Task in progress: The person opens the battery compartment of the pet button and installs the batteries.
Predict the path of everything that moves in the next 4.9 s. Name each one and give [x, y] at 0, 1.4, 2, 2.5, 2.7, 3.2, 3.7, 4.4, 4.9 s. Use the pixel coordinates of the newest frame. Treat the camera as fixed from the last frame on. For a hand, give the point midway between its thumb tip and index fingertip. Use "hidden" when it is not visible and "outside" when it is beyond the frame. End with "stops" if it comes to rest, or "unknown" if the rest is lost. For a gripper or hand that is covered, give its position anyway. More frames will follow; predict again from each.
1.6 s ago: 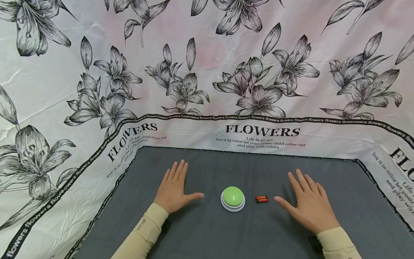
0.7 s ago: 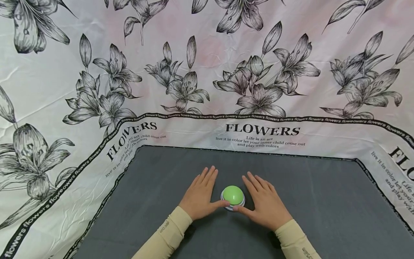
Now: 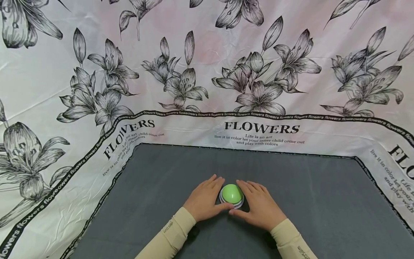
left hand: [231, 190] [231, 190] [231, 188] [229, 196] [228, 200] [231, 204] [232, 201] [233, 199] [234, 198]
right hand: [236, 194] [240, 192] [240, 188] [237, 195] [238, 200] [238, 208] [234, 204] stops

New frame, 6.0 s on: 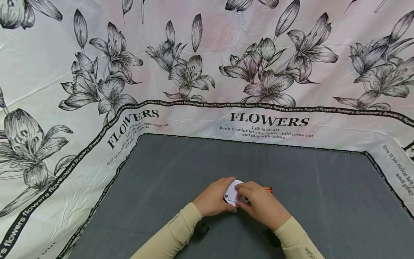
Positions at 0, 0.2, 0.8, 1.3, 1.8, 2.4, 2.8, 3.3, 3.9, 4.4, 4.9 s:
white battery cover: [235, 196] [235, 196] [234, 197] [235, 196] [241, 192] [283, 187] [289, 190] hidden hidden hidden [289, 191]
red and black battery: [268, 188] [268, 188] [268, 188] [268, 188] [268, 188] [268, 188] [268, 188] [268, 188] [265, 189] [267, 190] [253, 189]
right hand: [240, 202] [241, 203] [241, 203] [241, 202] [248, 197] [280, 187] [287, 191] [270, 187] [266, 190] [267, 193] [254, 190]

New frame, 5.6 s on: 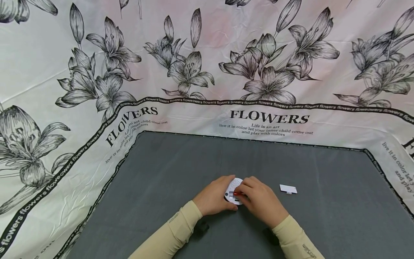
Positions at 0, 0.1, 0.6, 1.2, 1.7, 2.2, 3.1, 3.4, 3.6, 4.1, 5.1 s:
red and black battery: [265, 190] [265, 190] [265, 190] [265, 190] [265, 190] [265, 190] [265, 190] [265, 191] [265, 190] [260, 188] [234, 196]
right hand: [239, 195] [238, 194] [243, 194] [246, 193] [244, 192] [244, 193] [262, 187] [263, 191] [264, 191] [258, 188] [235, 196]

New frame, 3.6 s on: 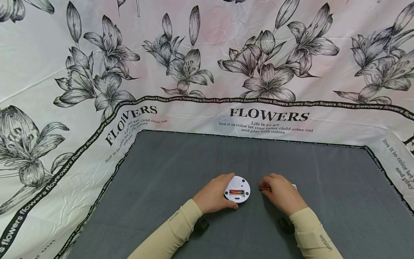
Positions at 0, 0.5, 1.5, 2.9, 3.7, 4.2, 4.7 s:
red and black battery: [265, 189] [259, 186] [234, 194] [237, 196] stops
right hand: [264, 189] [258, 186] [235, 194] [234, 194] [238, 193] [263, 183] [285, 184]

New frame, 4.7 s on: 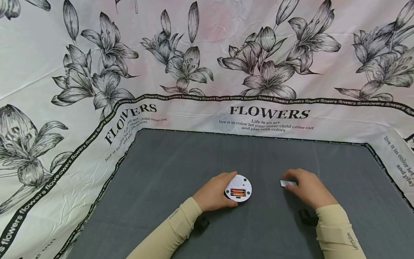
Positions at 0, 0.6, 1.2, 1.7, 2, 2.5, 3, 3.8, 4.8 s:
white battery cover: [289, 184] [288, 184] [276, 183] [247, 186] [239, 191] [238, 192] stops
right hand: [286, 182] [289, 185] [276, 184] [249, 188] [241, 192] [239, 194] [241, 197] [243, 196] [242, 193]

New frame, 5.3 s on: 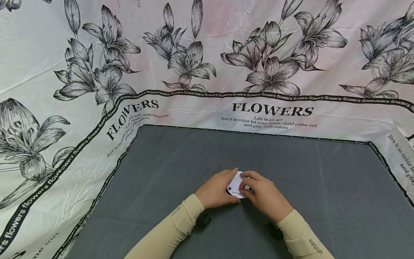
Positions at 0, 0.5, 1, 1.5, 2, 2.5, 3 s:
left hand: [242, 183] [242, 182] [241, 184] [236, 179] [239, 172] [237, 169] [239, 180]
right hand: [245, 191] [245, 189] [245, 181] [250, 179] [249, 176] [253, 172] [251, 184]

